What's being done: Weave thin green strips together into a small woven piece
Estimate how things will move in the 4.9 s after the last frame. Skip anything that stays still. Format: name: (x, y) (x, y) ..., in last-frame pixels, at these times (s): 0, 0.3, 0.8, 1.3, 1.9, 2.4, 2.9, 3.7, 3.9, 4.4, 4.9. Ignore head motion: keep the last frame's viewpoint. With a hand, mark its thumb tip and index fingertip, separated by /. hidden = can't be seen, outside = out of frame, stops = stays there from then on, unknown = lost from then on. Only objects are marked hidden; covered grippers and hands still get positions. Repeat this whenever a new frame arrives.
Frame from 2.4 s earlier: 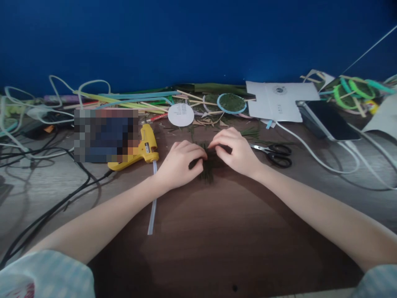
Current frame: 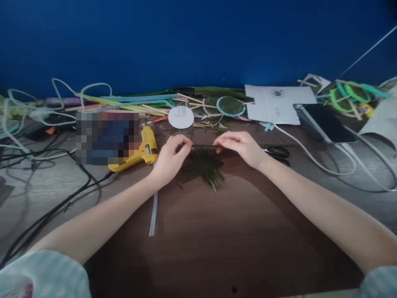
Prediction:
thin green strip: (205, 147) (205, 143) (206, 139) (206, 140) (207, 140) (203, 148) (201, 153) (200, 154) hidden hidden hidden
left hand: (189, 144)/(190, 151) (201, 163)/(195, 143) (204, 167)/(195, 145) (204, 169)/(195, 145) (203, 167)/(194, 149) (202, 167)/(196, 149) (203, 167)/(199, 146) (206, 167)/(197, 160) (203, 161)/(198, 161) (196, 158)/(195, 164) (195, 158)/(194, 165)
right hand: (217, 140)/(214, 149) (218, 142)/(217, 146) (219, 139)/(219, 144) (220, 140)/(219, 145) (221, 139)/(222, 145) (215, 149)/(217, 153) (211, 154)/(216, 158) (208, 152)/(213, 157) (202, 159)/(203, 162) (204, 158)/(200, 149) (205, 158)/(202, 150)

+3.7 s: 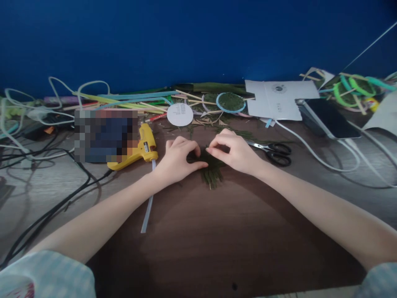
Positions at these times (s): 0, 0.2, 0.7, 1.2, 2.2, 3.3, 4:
left hand: (205, 165)/(196, 158) (203, 159)/(197, 159) (196, 156)/(195, 162) stops
right hand: (207, 150)/(213, 155) (202, 157)/(203, 160) (204, 156)/(199, 147) (204, 156)/(201, 148) (203, 157)/(200, 149) (206, 155)/(205, 152) (208, 154)/(208, 153)

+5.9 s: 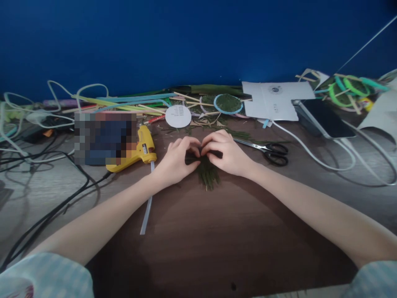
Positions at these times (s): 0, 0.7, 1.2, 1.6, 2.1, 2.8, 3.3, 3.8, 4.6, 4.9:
left hand: (197, 162)/(200, 147) (196, 161)/(199, 156) (196, 161)/(200, 157) (202, 162)/(199, 159) (197, 160)/(198, 161) (195, 160)/(198, 161) (195, 161)/(198, 160) (194, 160)/(199, 160) (194, 160)/(204, 157) (196, 161)/(202, 147)
right hand: (211, 154)/(204, 158) (210, 156)/(217, 155) (211, 156)/(216, 155) (202, 154)/(206, 157) (210, 150)/(206, 154) (208, 155)/(207, 154) (205, 156)/(207, 156) (206, 158)/(206, 160) (214, 150)/(210, 146) (213, 151)/(208, 148)

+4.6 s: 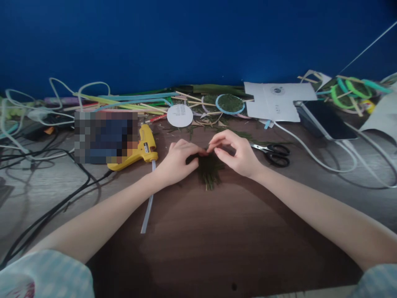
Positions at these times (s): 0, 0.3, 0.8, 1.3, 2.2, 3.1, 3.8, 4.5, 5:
left hand: (196, 160)/(205, 157) (197, 161)/(204, 146) (198, 161)/(201, 150) (198, 161)/(202, 151) (197, 162)/(204, 154) (197, 162)/(206, 158) (202, 164)/(205, 160) stops
right hand: (216, 150)/(212, 146) (214, 151)/(210, 147) (208, 157)/(209, 156) (207, 155)/(209, 157) (217, 145)/(214, 147) (217, 155)/(221, 154) (205, 156)/(209, 156) (214, 148)/(212, 144) (211, 152)/(210, 145)

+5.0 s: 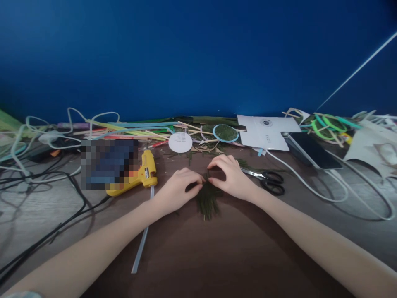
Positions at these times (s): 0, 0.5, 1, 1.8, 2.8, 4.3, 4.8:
right hand: (211, 178)/(209, 171) (210, 180)/(209, 173) (211, 179)/(209, 171) (211, 207)/(215, 204) (210, 200)/(214, 201) (211, 180)/(209, 179) (209, 186)/(208, 189)

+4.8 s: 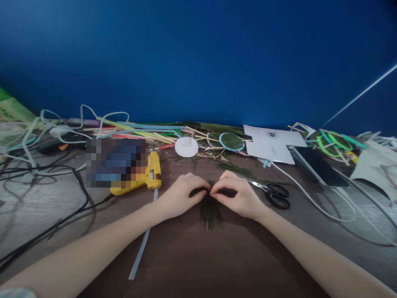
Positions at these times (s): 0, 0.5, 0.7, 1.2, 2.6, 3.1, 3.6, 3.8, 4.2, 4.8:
woven piece of green strips: (210, 205) (211, 204) (211, 203) (211, 201) (209, 198) (209, 197) (210, 195) (211, 195) (210, 195) (207, 197)
left hand: (205, 192)/(211, 193) (203, 198)/(212, 188) (203, 197)/(213, 178) (202, 197)/(209, 183) (202, 192)/(202, 187) (202, 192)/(201, 185) (199, 189)/(199, 185) (201, 193)/(205, 194) (205, 196)/(208, 196) (194, 178)/(199, 177)
right hand: (214, 193)/(213, 196) (216, 185)/(213, 186) (217, 185)/(211, 177) (221, 181)/(216, 176) (214, 188)/(212, 186) (215, 188)/(213, 186) (233, 181)/(224, 176) (235, 178)/(226, 174) (237, 168)/(233, 162) (236, 165)/(232, 162)

